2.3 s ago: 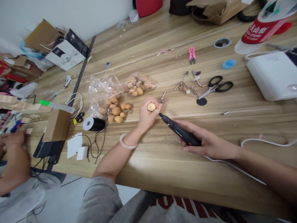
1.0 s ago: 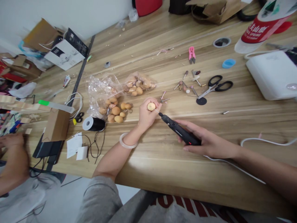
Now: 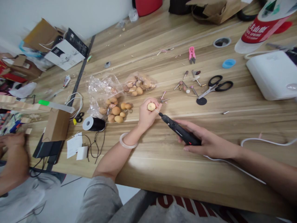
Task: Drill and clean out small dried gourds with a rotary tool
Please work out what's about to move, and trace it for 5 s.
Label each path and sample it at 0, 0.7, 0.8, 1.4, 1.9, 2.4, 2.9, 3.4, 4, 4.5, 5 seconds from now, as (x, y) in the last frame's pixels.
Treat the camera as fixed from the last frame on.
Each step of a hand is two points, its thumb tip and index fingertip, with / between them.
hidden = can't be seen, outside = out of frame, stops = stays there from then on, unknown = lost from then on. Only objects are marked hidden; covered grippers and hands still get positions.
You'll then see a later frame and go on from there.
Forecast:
left hand: (163, 104)/(156, 109) (163, 104)/(156, 109) (163, 104)/(156, 109) (162, 105)/(156, 109) (162, 105)/(156, 109) (163, 104)/(156, 109) (162, 104)/(156, 109) (164, 105)/(156, 109) (168, 107)/(157, 109) (169, 107)/(157, 109) (166, 107)/(157, 109)

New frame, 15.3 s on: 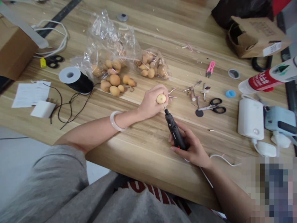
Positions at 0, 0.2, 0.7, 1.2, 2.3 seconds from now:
small dried gourd: (161, 98) (161, 99) (161, 99) (161, 98) (154, 88)
left hand: (167, 100)/(164, 103) (167, 100)/(164, 103) (166, 100)/(164, 103) (167, 100)/(164, 103) (159, 94)/(157, 93)

